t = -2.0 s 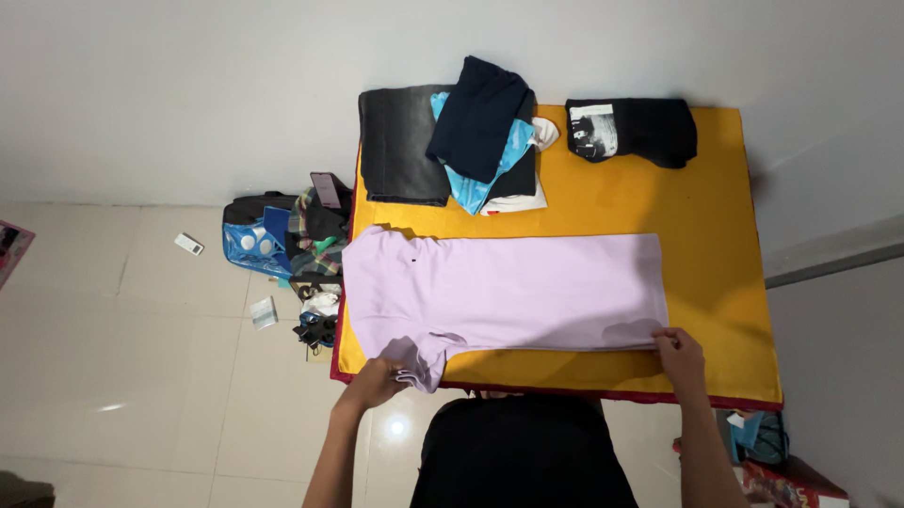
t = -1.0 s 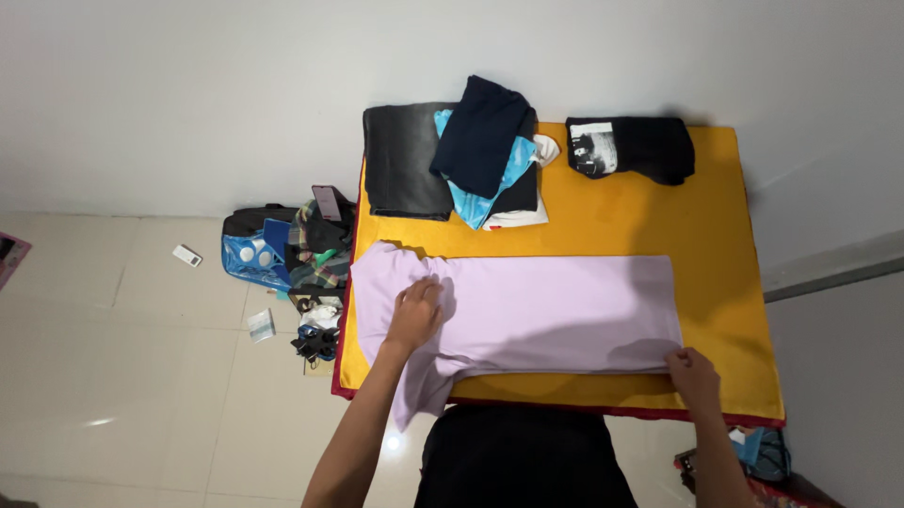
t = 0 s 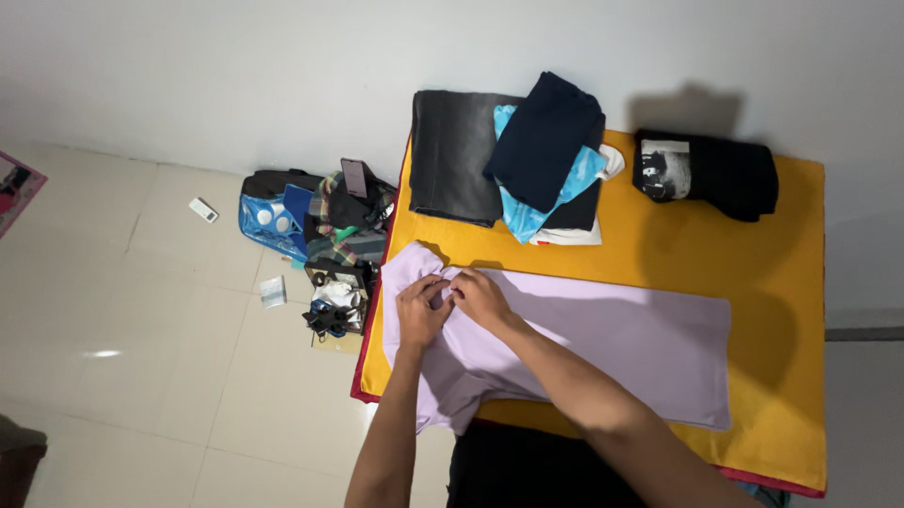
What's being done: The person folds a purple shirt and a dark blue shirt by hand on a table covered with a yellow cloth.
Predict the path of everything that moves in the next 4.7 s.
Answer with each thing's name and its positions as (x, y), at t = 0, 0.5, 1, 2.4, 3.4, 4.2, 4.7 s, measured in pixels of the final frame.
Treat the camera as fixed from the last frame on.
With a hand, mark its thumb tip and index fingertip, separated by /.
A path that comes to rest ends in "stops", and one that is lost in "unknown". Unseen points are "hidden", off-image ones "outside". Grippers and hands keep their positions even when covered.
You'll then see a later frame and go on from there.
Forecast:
left hand: (452, 298)/(447, 282) (450, 298)/(446, 281) (449, 298)/(445, 286) (447, 276)/(447, 274) (450, 288)/(452, 279) (489, 393)/(478, 365) (477, 393)/(476, 390)
right hand: (455, 292)/(456, 288) (456, 295)/(456, 286) (454, 280)/(456, 280) (469, 326)/(462, 297) (470, 326)/(464, 299) (496, 376)/(490, 367) (523, 403)/(514, 388)

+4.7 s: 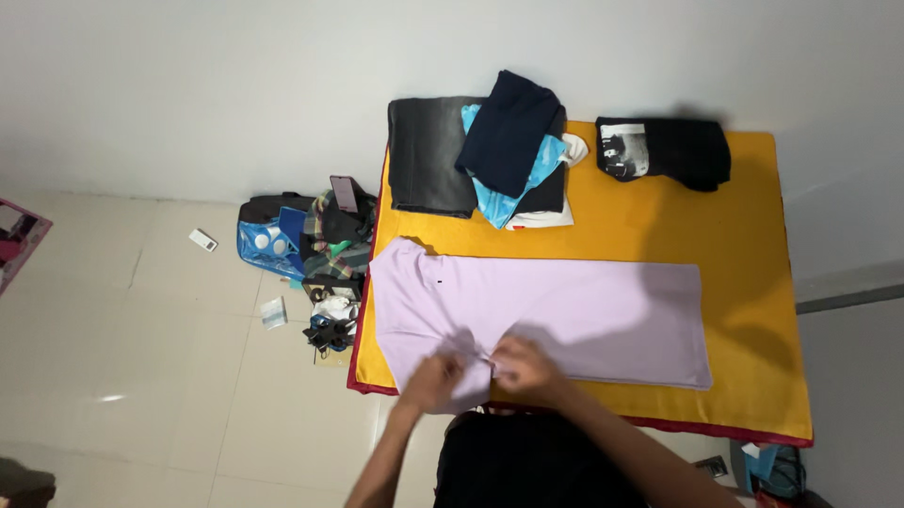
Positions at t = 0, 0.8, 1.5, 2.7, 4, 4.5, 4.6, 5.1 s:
light purple shirt: (534, 319) (521, 319) (534, 294) (525, 298) (541, 301) (541, 297) (544, 297) (546, 289)
left hand: (462, 371)/(461, 369) (389, 275)/(395, 252) (390, 237)/(386, 208) (477, 369)/(478, 345) (430, 373)/(419, 349) (426, 346)/(418, 329) (418, 321)/(409, 307) (413, 269)/(402, 266)
right hand: (504, 375)/(494, 361) (665, 287)/(680, 267) (694, 262)/(710, 246) (673, 367)/(677, 357) (465, 368)/(457, 351) (480, 337)/(475, 322) (478, 316)/(471, 302) (480, 266)/(478, 249)

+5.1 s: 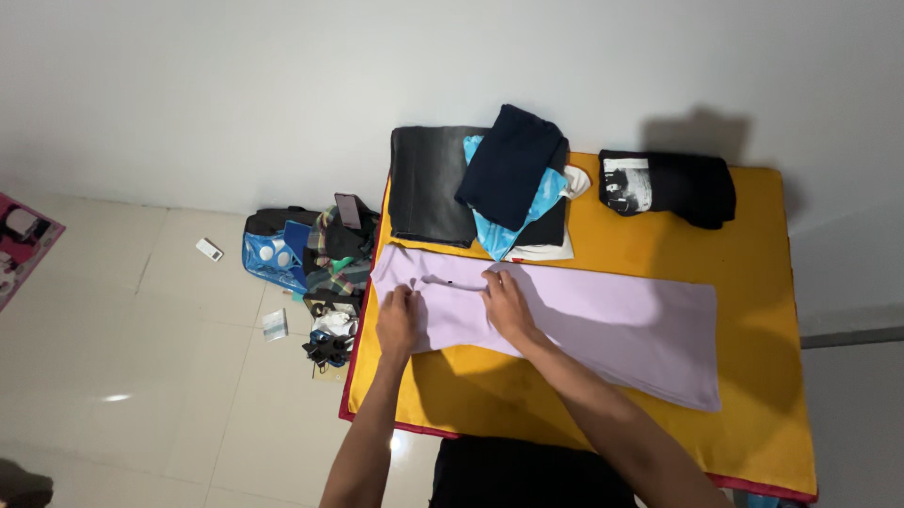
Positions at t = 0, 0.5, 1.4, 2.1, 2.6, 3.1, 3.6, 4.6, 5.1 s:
light purple shirt: (551, 322) (547, 319) (548, 318) (548, 320) (550, 321) (553, 320) (588, 325) (584, 323) (580, 321)
left hand: (415, 294)/(404, 291) (393, 283)/(372, 273) (371, 267)/(367, 266) (415, 307)/(408, 282) (378, 279)/(372, 286) (412, 295)/(395, 300) (503, 307)/(489, 285) (548, 404)/(552, 397) (507, 330)/(481, 318)
right hand: (483, 295)/(483, 276) (455, 348)/(441, 329) (460, 350)/(444, 332) (458, 353)/(441, 334) (460, 355)/(443, 335) (460, 355)/(443, 336) (509, 317)/(494, 304) (585, 306)/(574, 304) (577, 320)/(605, 290)

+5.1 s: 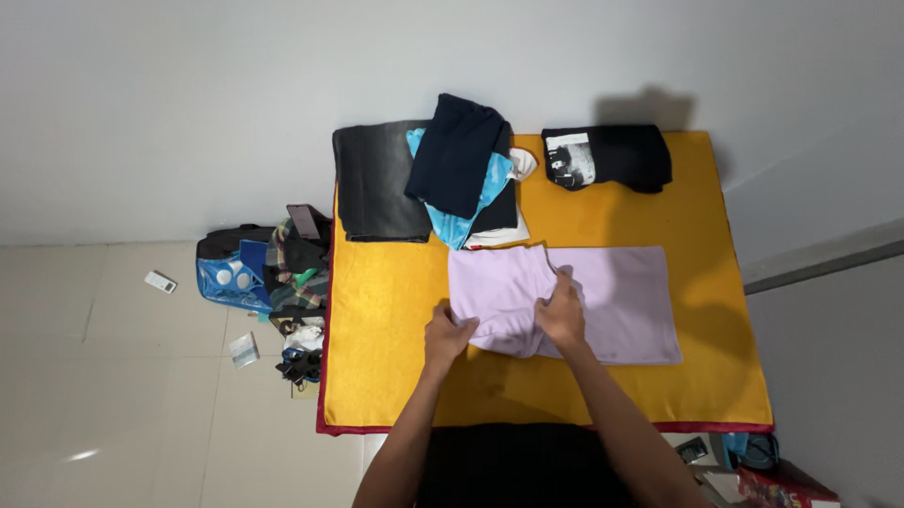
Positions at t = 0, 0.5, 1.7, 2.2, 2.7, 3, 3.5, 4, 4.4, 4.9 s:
light purple shirt: (544, 301) (484, 305) (447, 317) (443, 319) (453, 315) (447, 318) (451, 317) (475, 312) (479, 317) (471, 320)
left hand: (475, 320)/(450, 312) (391, 318)/(383, 320) (358, 337)/(333, 331) (366, 335)/(340, 332) (374, 336)/(349, 336) (406, 348)/(386, 325) (395, 347)/(386, 340) (418, 347)/(405, 317) (422, 344)/(403, 332) (442, 355)/(419, 336)
right hand: (541, 300)/(563, 268) (475, 334)/(473, 322) (415, 338)/(415, 307) (417, 312)/(430, 298) (456, 298)/(466, 283) (444, 310)/(452, 280) (435, 324)/(425, 293) (407, 301)/(419, 278) (432, 310)/(436, 284) (426, 308)/(435, 299)

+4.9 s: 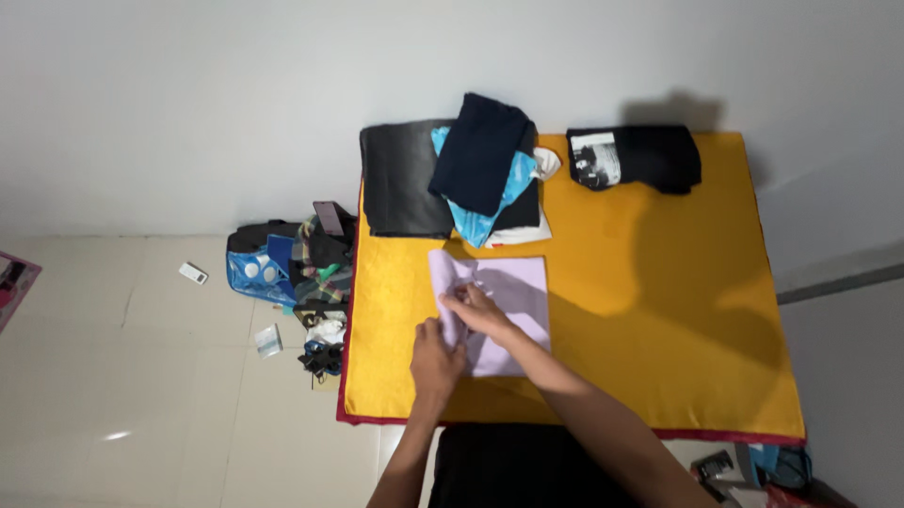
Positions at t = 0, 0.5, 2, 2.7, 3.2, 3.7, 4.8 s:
light purple shirt: (492, 313) (508, 308) (527, 319) (530, 324) (530, 329) (533, 339) (626, 166)
left hand: (462, 347)/(440, 328) (526, 374)/(532, 350) (472, 300)/(465, 289) (525, 351)/(526, 318) (509, 352)/(464, 319) (508, 360)/(487, 341) (596, 174)/(569, 166)
right hand: (447, 300)/(456, 292) (525, 291)/(529, 283) (569, 327)/(582, 330) (553, 333)/(560, 306) (577, 329)/(602, 302) (575, 328)/(590, 323) (678, 161)/(680, 160)

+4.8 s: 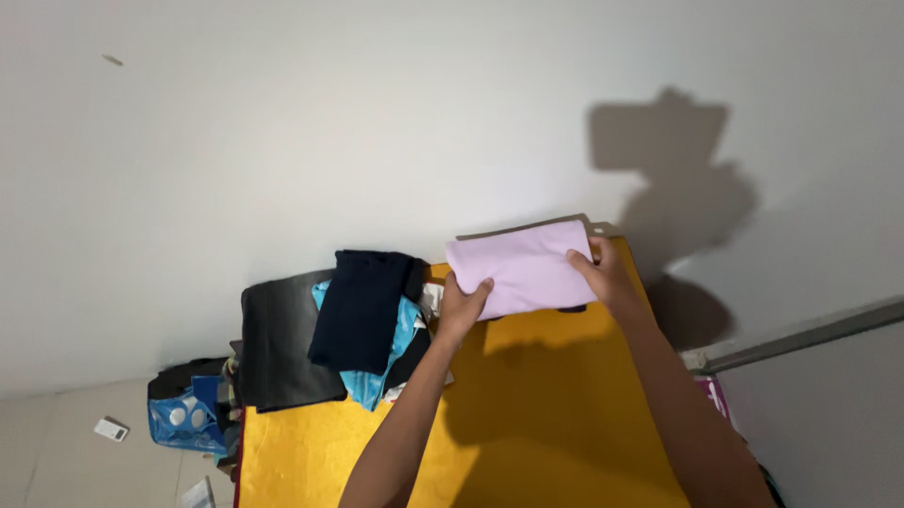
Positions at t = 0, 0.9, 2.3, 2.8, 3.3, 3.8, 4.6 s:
light purple shirt: (520, 270) (514, 251) (514, 291) stops
dark blue shirt: (360, 310) (360, 310) (366, 306) (479, 400) (452, 449) outside outside
left hand: (490, 282)/(467, 273) (481, 269)/(468, 263) (375, 331)/(343, 322) (501, 493)/(491, 481) (466, 486)/(461, 458) (428, 473)/(444, 443) outside
right hand: (572, 257)/(578, 251) (555, 254)/(553, 250) (504, 435)/(503, 403) (497, 403)/(473, 410) (483, 460)/(485, 421) (598, 469)/(547, 436) (576, 470)/(567, 459)

